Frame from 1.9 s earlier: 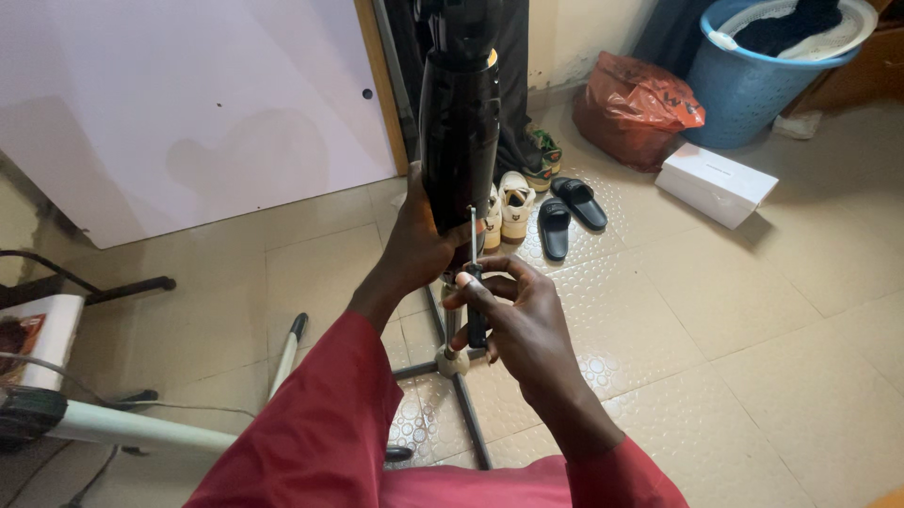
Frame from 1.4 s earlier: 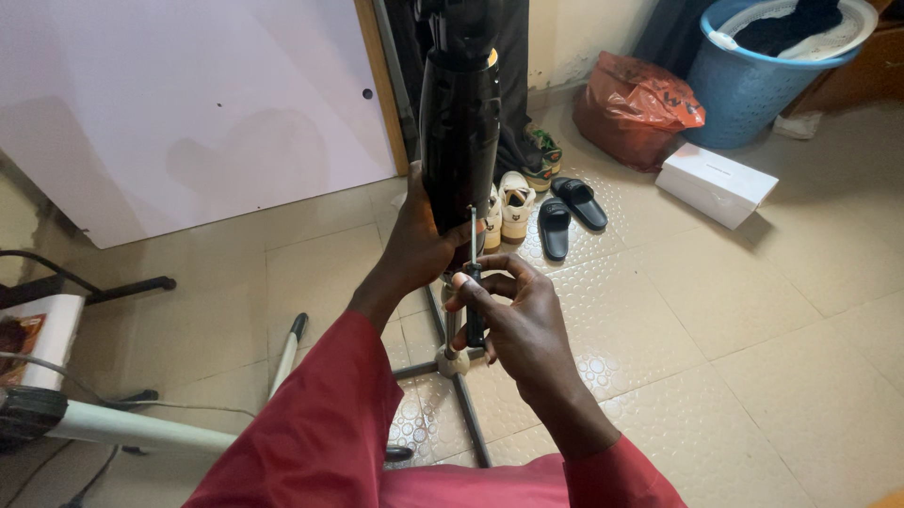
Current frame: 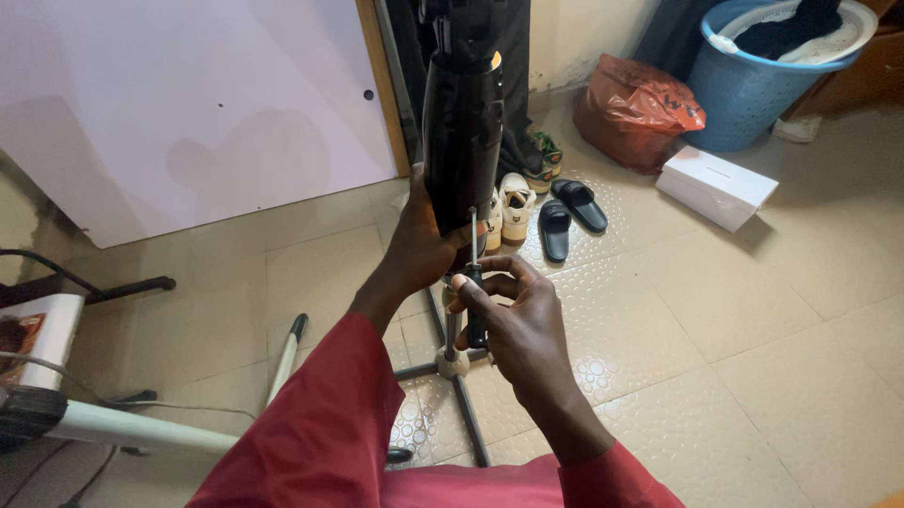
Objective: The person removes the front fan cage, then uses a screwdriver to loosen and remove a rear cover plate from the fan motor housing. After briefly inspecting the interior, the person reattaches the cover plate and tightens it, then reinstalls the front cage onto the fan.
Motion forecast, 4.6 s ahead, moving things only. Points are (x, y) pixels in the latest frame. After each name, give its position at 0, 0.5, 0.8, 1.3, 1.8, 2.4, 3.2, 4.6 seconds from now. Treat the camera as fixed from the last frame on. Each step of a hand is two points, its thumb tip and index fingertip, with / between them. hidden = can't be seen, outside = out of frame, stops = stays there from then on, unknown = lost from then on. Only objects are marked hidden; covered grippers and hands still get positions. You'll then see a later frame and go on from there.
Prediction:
black-handled screwdriver: (476, 277) (476, 276) (472, 274) (514, 250) (522, 241) (514, 264) (491, 270) (513, 249)
right hand: (457, 281)/(468, 267) (455, 280)/(467, 267) (452, 277)/(462, 272) (507, 259)/(511, 245) (509, 241)/(522, 236) (519, 262)/(497, 277) (506, 268)/(477, 276) (505, 257)/(520, 243)

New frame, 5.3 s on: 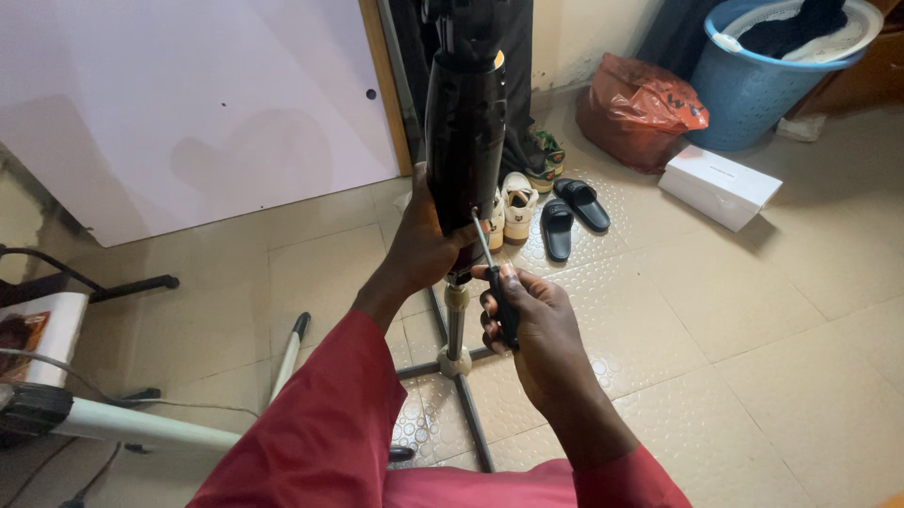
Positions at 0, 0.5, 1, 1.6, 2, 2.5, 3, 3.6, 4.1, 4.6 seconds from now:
black-handled screwdriver: (494, 274) (498, 272) (523, 244) (501, 232) (506, 233) (505, 230) (506, 230) (519, 255) (505, 256) (503, 256)
left hand: (485, 228)/(459, 166) (483, 228)/(456, 167) (483, 222)/(451, 150) (480, 207)/(445, 126) (473, 195)/(441, 130) (479, 188)/(445, 130) (479, 190)/(446, 132) (481, 205)/(444, 136) (479, 212)/(438, 139) (477, 216)/(440, 141)
right hand: (505, 274)/(476, 273) (508, 271)/(480, 271) (524, 226)/(489, 218) (504, 221)/(485, 223) (494, 221)/(480, 215) (485, 217)/(479, 218) (486, 210)/(489, 231) (514, 265)/(509, 264) (506, 259)/(497, 264) (505, 258)/(494, 262)

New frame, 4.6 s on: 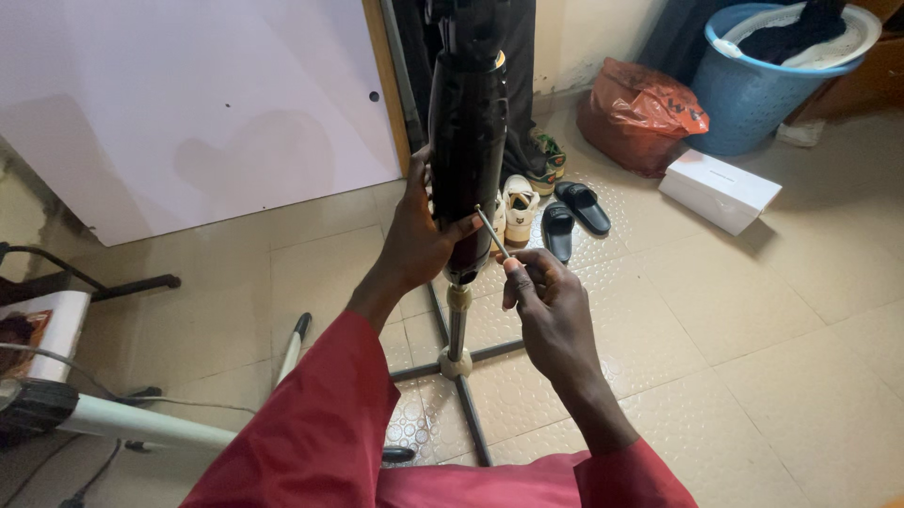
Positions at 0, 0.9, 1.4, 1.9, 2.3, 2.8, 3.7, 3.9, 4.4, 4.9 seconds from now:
black-handled screwdriver: (508, 260) (509, 257) (532, 239) (520, 255) (501, 276) (493, 274) (498, 267) (509, 261) (528, 254) (516, 221)
right hand: (511, 261)/(499, 266) (509, 260)/(502, 261) (526, 241)/(536, 228) (518, 258)/(502, 264) (513, 273)/(482, 287) (506, 269)/(472, 285) (500, 266)/(482, 279) (503, 261)/(509, 266) (520, 262)/(535, 249) (484, 216)/(493, 215)

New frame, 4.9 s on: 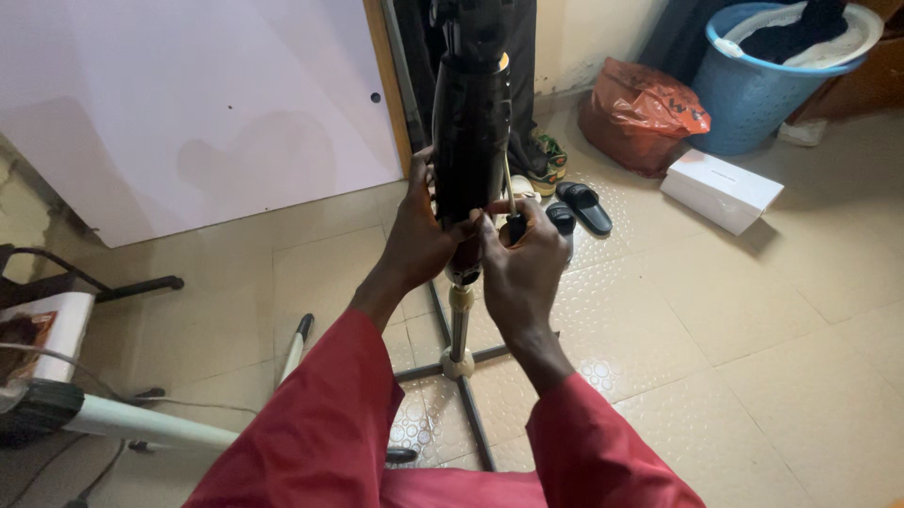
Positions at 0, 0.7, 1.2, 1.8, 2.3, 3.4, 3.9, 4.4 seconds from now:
black-handled screwdriver: (514, 219) (508, 222) (510, 250) (491, 280) (494, 264) (494, 259) stops
left hand: (486, 216)/(448, 144) (495, 222)/(451, 147) (477, 264)/(479, 254) (427, 232)/(435, 233) (441, 229)/(444, 223) (450, 211)/(446, 215) (447, 202)/(436, 208) (448, 195)/(441, 200)
right hand: (482, 214)/(492, 213) (488, 214)/(496, 221) (491, 257)/(492, 272) (497, 261)/(476, 273) (501, 244)/(479, 257) (492, 236)/(467, 254) stops

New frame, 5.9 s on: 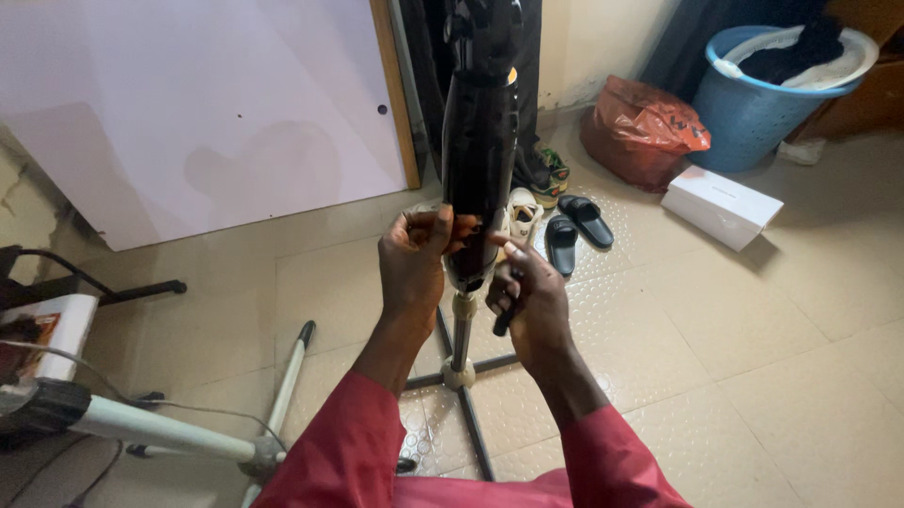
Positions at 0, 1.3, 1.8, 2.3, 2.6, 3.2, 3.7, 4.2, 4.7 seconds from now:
black-handled screwdriver: (518, 277) (505, 260) (502, 270) (496, 274) (506, 275) (554, 289) (553, 344) (541, 380) (513, 418)
black plastic cover plate: (482, 189) (482, 189) (482, 189) (481, 199) (487, 203) (509, 221) (507, 304) (485, 336) (455, 370)
left hand: (450, 206)/(449, 215) (460, 191)/(445, 207) (449, 160)/(438, 170) (456, 159)/(444, 170) (456, 158)/(441, 172) (443, 226)/(448, 230) (444, 287)/(466, 284) (424, 279)/(496, 286) (407, 306)/(468, 318)
right hand: (514, 246)/(491, 236) (483, 227)/(498, 227) (490, 232)/(484, 234) (493, 228)/(489, 237) (499, 237)/(494, 237) (528, 257)/(528, 269) (530, 340)/(541, 335) (505, 372)/(524, 368) (483, 413)/(499, 396)

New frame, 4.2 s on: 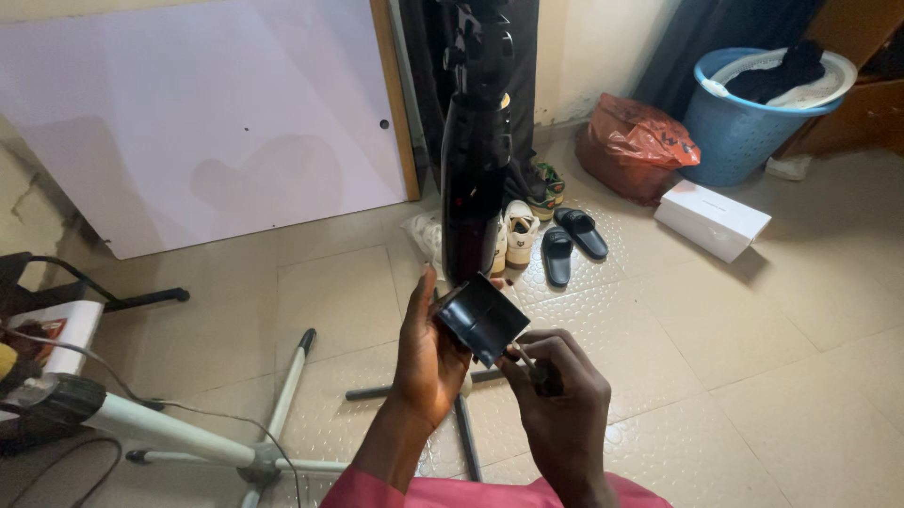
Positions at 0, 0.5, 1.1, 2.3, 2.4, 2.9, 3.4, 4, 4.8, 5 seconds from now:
black-handled screwdriver: (534, 368) (508, 407) (501, 222) (501, 192) (503, 189) (496, 193) (494, 203) (486, 186) (495, 192) (491, 196)
black plastic cover plate: (482, 319) (457, 349) (431, 374) (436, 374) (436, 375) (440, 378) (444, 377) (446, 381) stops
left hand: (423, 274)/(491, 282) (408, 301)/(465, 313) (381, 322)/(436, 325) (390, 323)/(452, 336) (391, 326)/(452, 337) (396, 327)/(455, 340) (401, 324)/(452, 335) (406, 327)/(455, 340) (411, 329)/(460, 343) (411, 329)/(461, 345)
right hand: (500, 362)/(518, 357) (479, 403)/(495, 386) (475, 209)/(487, 203) (473, 171)/(472, 179) (473, 173)/(470, 183) (472, 190)/(467, 182) (471, 198)/(457, 188) (463, 182)/(467, 181) (473, 181)/(473, 184) (472, 182)/(470, 186)

